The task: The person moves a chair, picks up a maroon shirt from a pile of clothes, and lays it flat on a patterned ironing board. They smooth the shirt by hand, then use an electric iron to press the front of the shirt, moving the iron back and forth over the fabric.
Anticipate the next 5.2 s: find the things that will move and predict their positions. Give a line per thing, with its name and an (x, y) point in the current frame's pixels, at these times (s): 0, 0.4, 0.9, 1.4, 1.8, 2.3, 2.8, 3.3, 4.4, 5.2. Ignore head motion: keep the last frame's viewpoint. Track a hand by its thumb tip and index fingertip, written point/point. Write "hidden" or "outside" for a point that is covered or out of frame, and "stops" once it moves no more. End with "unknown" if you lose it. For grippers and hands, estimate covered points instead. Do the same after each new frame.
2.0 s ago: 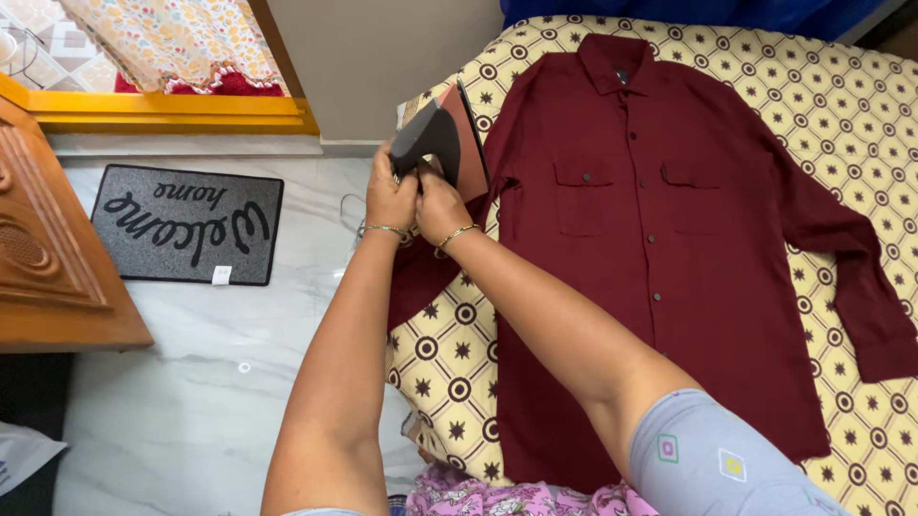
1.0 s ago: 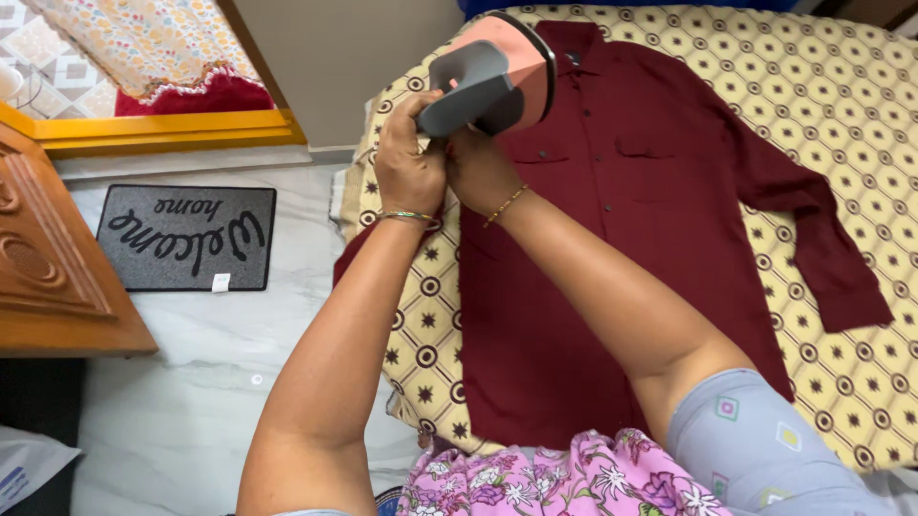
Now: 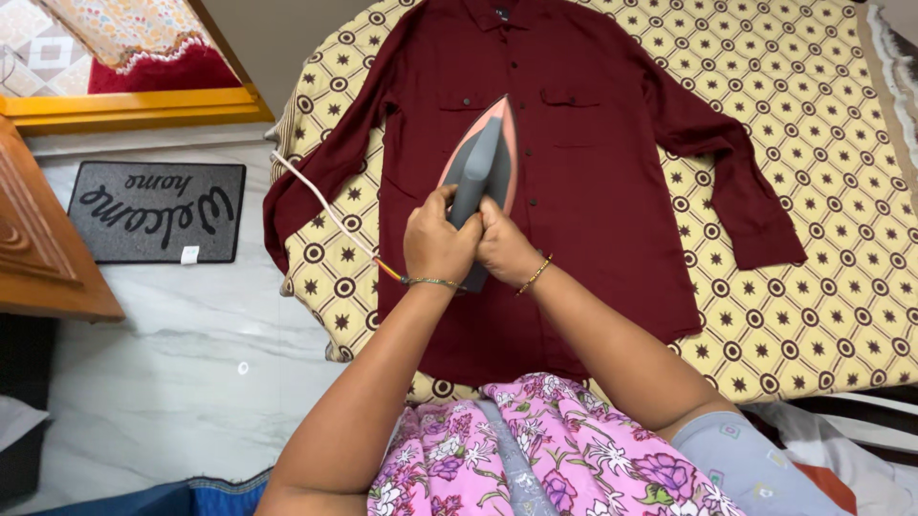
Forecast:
grey and pink electric iron: (478, 186) (444, 324) (514, 380) (530, 382) (524, 379) (502, 384) (482, 393) (471, 386) (411, 341) (367, 339)
left hand: (477, 214)/(455, 189) (464, 348)/(431, 320) (521, 404)/(500, 371) (417, 465)/(404, 466) (474, 439)/(465, 427) (538, 380)/(517, 371) (509, 383)/(489, 381) (497, 373)/(479, 376) (426, 323)/(418, 326) (382, 328)/(374, 331)
right hand: (456, 242)/(453, 200) (453, 367)/(431, 336) (521, 397)/(505, 378) (539, 387)/(530, 376) (536, 376)/(524, 359) (562, 450)/(537, 379) (529, 479)/(518, 386) (516, 465)/(504, 376) (428, 421)/(434, 331) (382, 425)/(388, 334)

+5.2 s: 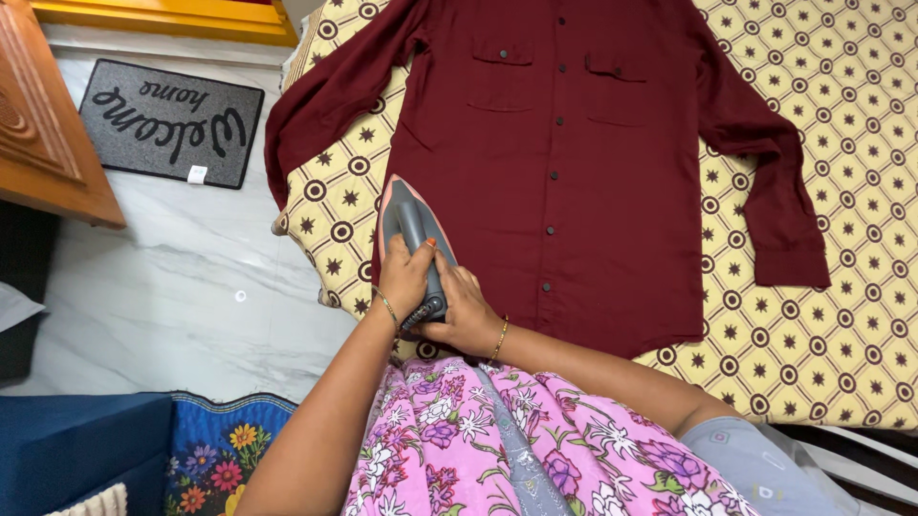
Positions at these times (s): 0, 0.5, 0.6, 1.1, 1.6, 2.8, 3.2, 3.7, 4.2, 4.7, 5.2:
grey and pink electric iron: (413, 247) (429, 241) (437, 247) (477, 278) (501, 301) (530, 298) (538, 223) (531, 211) (521, 237) (527, 232) (538, 228)
left hand: (429, 239)/(417, 243) (442, 225)/(429, 233) (452, 231)/(440, 238) (501, 270)/(486, 270) (525, 293)/(502, 289) (557, 298)/(528, 291) (561, 214)/(533, 213) (556, 203)/(529, 203) (544, 225)/(523, 222) (550, 218)/(530, 223) (558, 214)/(537, 216)
right hand: (415, 332)/(436, 245) (432, 320)/(454, 233) (441, 326)/(462, 239) (486, 367)/(511, 280) (503, 391)/(533, 305) (518, 387)/(568, 308) (526, 298)/(575, 221) (522, 286)/(568, 210) (516, 306)/(556, 231) (518, 301)/(560, 226) (519, 296)/(569, 223)

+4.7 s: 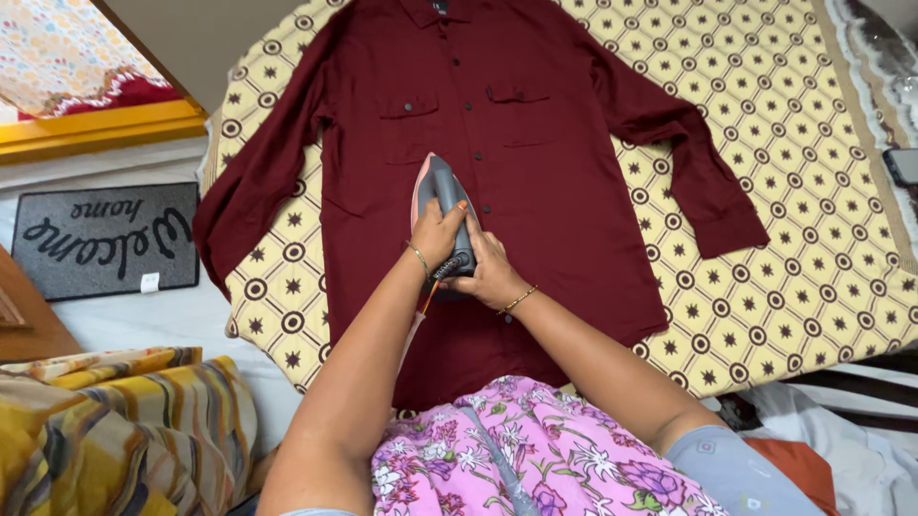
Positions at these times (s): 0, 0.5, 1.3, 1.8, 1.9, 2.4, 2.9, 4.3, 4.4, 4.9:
grey and pink electric iron: (443, 218) (452, 212) (448, 208) (418, 205) (408, 205) (398, 194) (376, 182) (356, 148) (358, 147) (369, 144)
left hand: (463, 201)/(451, 209) (469, 195)/(457, 201) (466, 188)/(454, 194) (433, 183)/(425, 190) (423, 179)/(414, 188) (414, 182)/(402, 178) (387, 173)/(379, 172) (365, 132)/(362, 133) (367, 134)/(362, 134) (378, 134)/(371, 132)
right hand: (442, 286)/(471, 206) (441, 280)/(479, 202) (457, 276)/(474, 192) (439, 271)/(441, 184) (430, 267)/(431, 181) (413, 265)/(423, 182) (392, 255)/(398, 170) (371, 209)/(373, 133) (373, 211)/(376, 136) (379, 211)/(385, 134)

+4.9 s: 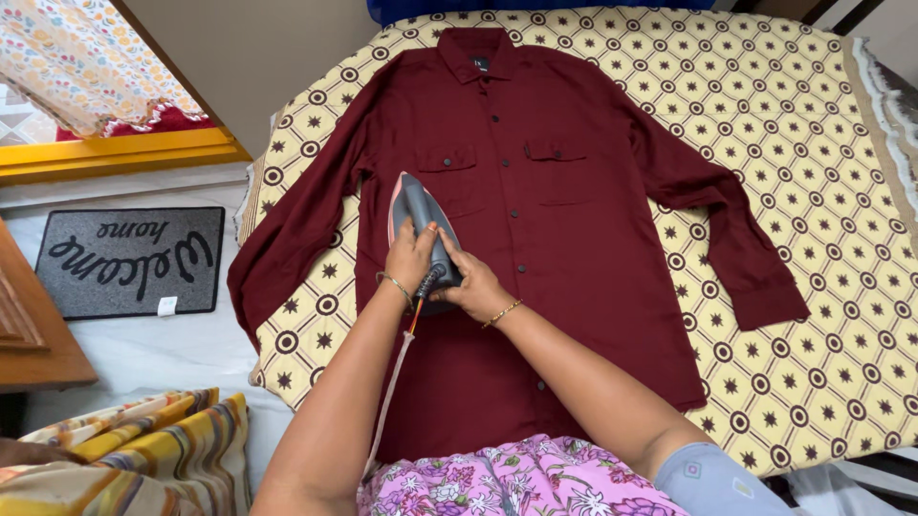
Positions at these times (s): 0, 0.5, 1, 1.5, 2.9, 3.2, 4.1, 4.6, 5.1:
grey and pink electric iron: (422, 234) (420, 226) (444, 242) (447, 234) (461, 237) (462, 242) (443, 251) (435, 257) (409, 261)
left hand: (431, 224)/(420, 218) (427, 215)/(415, 210) (454, 236)/(438, 226) (458, 225)/(448, 216) (478, 230)/(461, 213) (478, 233)/(460, 219) (460, 239)/(443, 228) (451, 247)/(430, 236) (420, 248)/(410, 238)
right hand: (430, 303)/(441, 227) (428, 293)/(437, 219) (447, 311)/(462, 238) (445, 299)/(468, 227) (454, 303)/(486, 235) (457, 307)/(485, 238) (452, 320)/(468, 243) (449, 328)/(460, 252) (428, 329)/(431, 253)

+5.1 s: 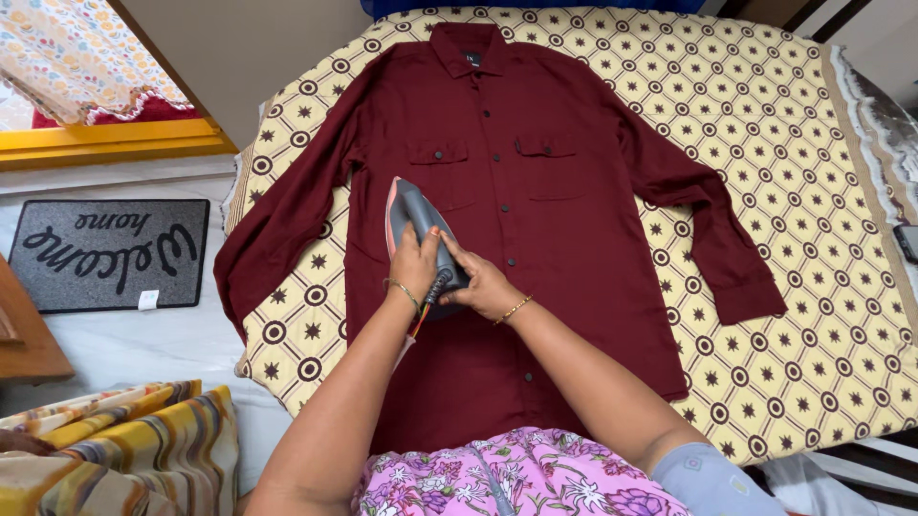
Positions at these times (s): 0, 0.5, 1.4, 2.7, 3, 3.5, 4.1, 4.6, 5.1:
grey and pink electric iron: (422, 241) (410, 246) (391, 239) (394, 257) (397, 251) (409, 267) (432, 256) (445, 256) (447, 251)
left hand: (433, 228)/(422, 220) (420, 233)/(409, 226) (398, 229)/(388, 221) (401, 249)/(389, 240) (403, 241)/(393, 230) (416, 262)/(405, 249) (442, 249)/(428, 234) (457, 250)/(441, 233) (460, 247)/(444, 229)
right hand: (441, 306)/(444, 233) (435, 310)/(431, 236) (412, 306)/(410, 232) (410, 329)/(413, 250) (409, 320)/(416, 242) (419, 345)/(428, 262) (441, 330)/(453, 254) (455, 330)/(469, 255) (456, 325)/(471, 252)

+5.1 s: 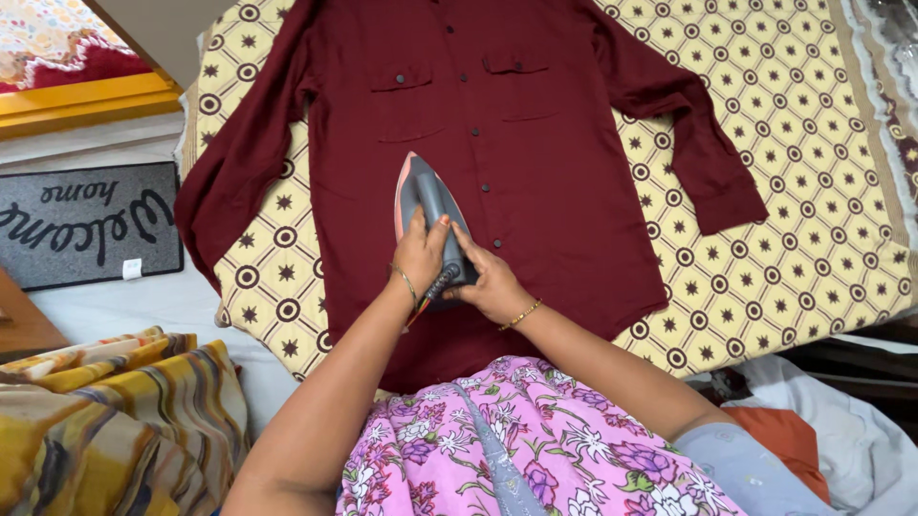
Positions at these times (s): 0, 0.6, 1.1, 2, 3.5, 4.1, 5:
grey and pink electric iron: (430, 224) (443, 243) (456, 249) (436, 263) (353, 230) (343, 230) (340, 267)
left hand: (443, 218)/(426, 200) (456, 237)/(443, 217) (470, 247)/(452, 225) (448, 265)/(427, 247) (357, 220)/(351, 211) (347, 221)/(340, 212) (346, 269)/(338, 252)
right hand: (447, 298)/(454, 222) (448, 316)/(464, 243) (459, 327)/(479, 250) (454, 345)/(460, 267) (381, 301)/(370, 221) (372, 302)/(358, 220) (378, 350)/(358, 265)

